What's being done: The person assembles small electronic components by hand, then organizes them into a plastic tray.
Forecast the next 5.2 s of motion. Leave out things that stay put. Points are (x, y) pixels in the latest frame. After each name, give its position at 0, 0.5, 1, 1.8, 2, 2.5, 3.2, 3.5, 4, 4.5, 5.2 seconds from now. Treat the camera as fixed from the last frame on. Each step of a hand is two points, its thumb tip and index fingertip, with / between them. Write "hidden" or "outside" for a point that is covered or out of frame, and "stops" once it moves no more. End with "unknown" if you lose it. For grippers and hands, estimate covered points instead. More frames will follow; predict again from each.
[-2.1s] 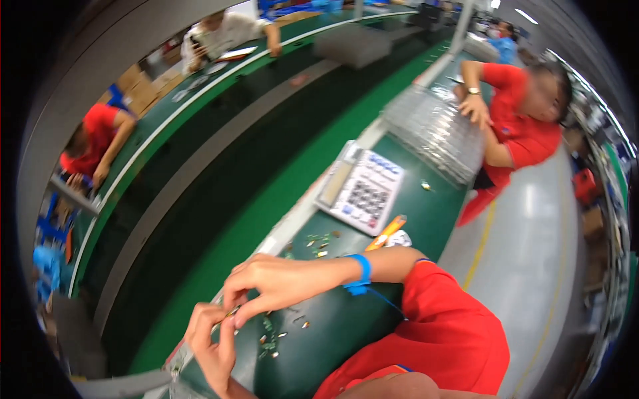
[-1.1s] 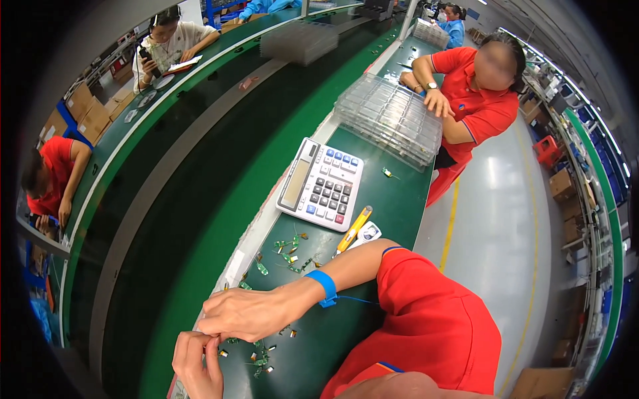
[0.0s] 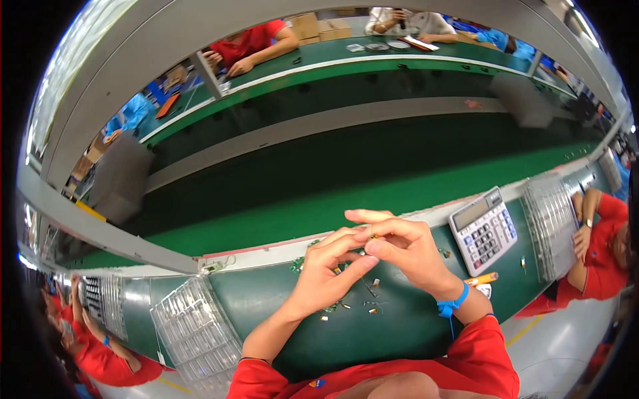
small green circuit board with battery: (373, 236) (370, 254) (363, 252) (355, 252) (356, 254) (360, 254) (364, 251) (364, 242) (304, 262) (176, 333) (160, 305)
left hand: (371, 260)/(374, 239) (371, 266)/(382, 256) (365, 260)/(370, 252) (352, 253)/(358, 249) (355, 256)/(358, 252) (361, 266)/(357, 221) (363, 262)/(355, 255) (363, 257)/(359, 251) (291, 277)/(283, 272) (181, 339)/(177, 340) (164, 311)/(161, 314)
right hand: (373, 245)/(361, 234) (376, 249)/(367, 246) (382, 239)/(380, 229) (355, 277)/(368, 266) (357, 279)/(368, 269) (363, 253)/(363, 251) (363, 240)/(366, 241) (367, 236)/(363, 238) (381, 214)/(382, 213) (368, 230)/(370, 226) (365, 218)/(366, 213)

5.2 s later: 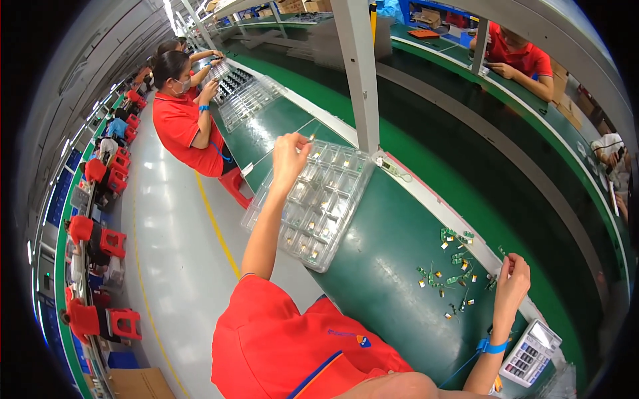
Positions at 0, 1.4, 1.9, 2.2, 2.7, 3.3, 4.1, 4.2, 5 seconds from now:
small green circuit board with battery: (503, 253) (533, 264) (520, 245) (516, 249) (518, 243) (515, 245) (518, 251) (519, 253) (523, 266)
left hand: (308, 146)/(302, 144) (523, 264)/(524, 260) (514, 243)/(519, 239) (511, 245)/(515, 242) (509, 237)/(513, 239) (510, 236)/(511, 239) (515, 239)/(512, 243) (516, 240)/(514, 243) (520, 257)/(524, 257)
right hand: (509, 259)/(512, 257) (533, 283)/(540, 277) (518, 267)/(525, 265) (521, 261)/(522, 260) (515, 267)/(524, 259) (514, 269)/(520, 267) (511, 274)/(524, 265) (513, 277)/(527, 267) (523, 281)/(534, 272)

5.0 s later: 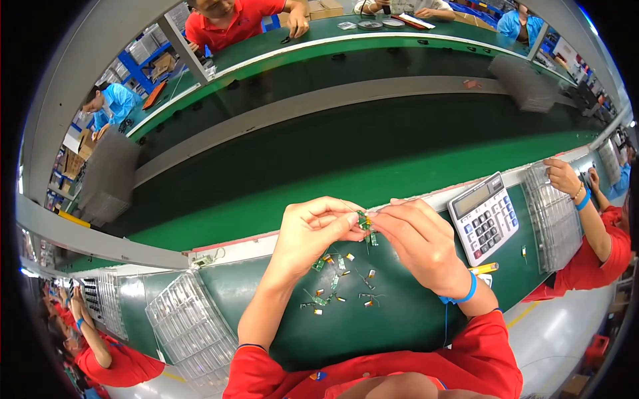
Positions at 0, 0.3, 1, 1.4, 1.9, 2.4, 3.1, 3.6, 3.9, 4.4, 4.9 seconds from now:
small green circuit board with battery: (364, 220) (365, 221) (365, 216) (362, 216) (362, 221) (365, 228) (364, 224) (349, 221) (347, 220) (345, 219) (367, 217)
left hand: (353, 217)/(358, 209) (356, 217)/(360, 211) (354, 212)/(359, 204) (355, 213)/(360, 209) (355, 217)/(358, 211) (358, 225)/(359, 217) (353, 219)/(354, 212) (334, 214)/(331, 210) (329, 212)/(327, 208) (325, 213)/(326, 206) (356, 220)/(358, 209)
right hand: (383, 227)/(379, 217) (385, 230)/(379, 219) (377, 228)/(375, 212) (378, 238)/(368, 223) (380, 230)/(377, 222) (382, 236)/(380, 226) (380, 234)/(378, 220) (376, 241)/(381, 236) (369, 233)/(377, 233) (366, 231)/(368, 223) (375, 226)/(379, 219)

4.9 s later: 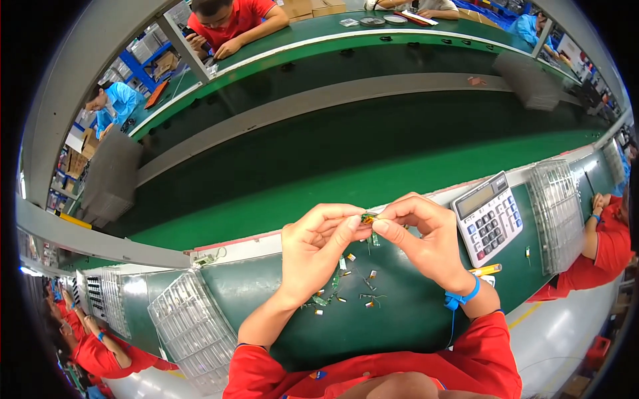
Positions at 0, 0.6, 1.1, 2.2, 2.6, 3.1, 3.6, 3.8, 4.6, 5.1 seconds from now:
small green circuit board with battery: (368, 218) (372, 218) (374, 236) (375, 235) (377, 237) (375, 237) (377, 236) (376, 239) (379, 238) (368, 237)
left hand: (357, 221)/(360, 211) (357, 221)/(355, 211) (362, 243)/(361, 225) (355, 246)/(354, 228) (356, 244)/(356, 239) (356, 247)/(358, 241) (359, 249)/(361, 245) (354, 247)/(359, 245) (359, 251)/(344, 213) (363, 244)/(361, 235)
right hand: (377, 227)/(381, 220) (374, 230)/(385, 212) (372, 248)/(388, 227) (386, 241)/(388, 222) (380, 250)/(376, 224) (378, 244)/(380, 235) (378, 240)/(384, 233) (379, 242)/(383, 236) (383, 246)/(380, 230) (378, 250)/(376, 225)

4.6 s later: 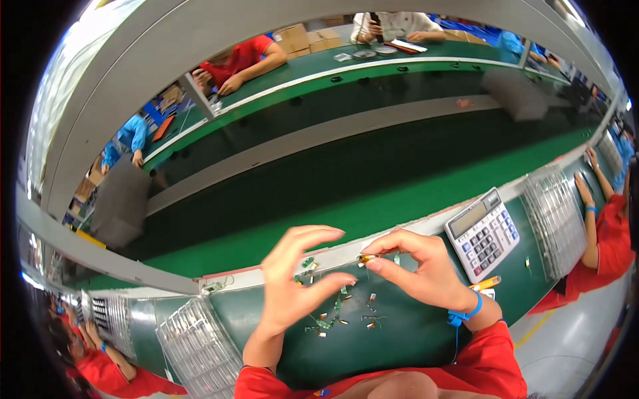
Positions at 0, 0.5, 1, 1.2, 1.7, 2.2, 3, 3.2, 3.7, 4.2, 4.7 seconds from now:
small green circuit board with battery: (366, 259) (357, 259) (339, 262) (338, 269) (345, 271) (360, 267) (360, 264) (363, 264) (363, 266) (346, 259) (345, 267)
left hand: (350, 271)/(333, 238) (354, 266)/(351, 257) (338, 265)/(335, 258) (331, 265)/(329, 263) (340, 269)/(336, 266) (357, 270)/(354, 266) (358, 268)/(359, 263) (359, 267)/(362, 263) (363, 272)/(360, 269) (338, 263)/(335, 261) (337, 269)/(329, 268)
right hand: (370, 266)/(367, 252) (366, 271)/(363, 247) (356, 275)/(357, 256) (351, 283)/(353, 266) (356, 283)/(358, 263) (364, 275)/(368, 259) (364, 272)/(366, 255) (364, 273)/(371, 257) (363, 284)/(370, 260) (358, 270)/(359, 254) (355, 273)/(357, 267)

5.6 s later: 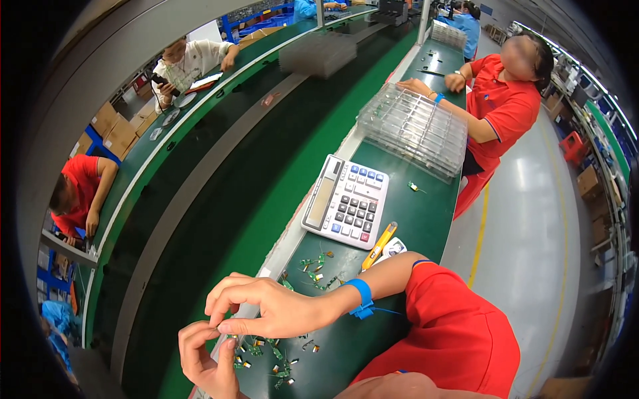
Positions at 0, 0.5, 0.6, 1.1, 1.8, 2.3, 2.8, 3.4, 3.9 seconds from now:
small green circuit board with battery: (226, 333) (227, 336) (227, 336) (228, 339) (231, 344) (231, 355) (231, 370) (254, 332) hidden
left hand: (231, 340)/(212, 331) (233, 338)/(203, 323) (234, 335)/(210, 319) (231, 337)/(220, 331) (232, 345)/(222, 336) (246, 347)/(237, 338) (237, 368)/(225, 360) (281, 342)/(242, 330) outside
right hand: (227, 333)/(223, 327) (228, 341)/(228, 331) (228, 335)/(231, 327) (230, 341)/(215, 322) (235, 356)/(211, 327) (236, 353)/(235, 350) (253, 391)/(237, 349) (263, 339)/(260, 330) (258, 280)/(266, 276)

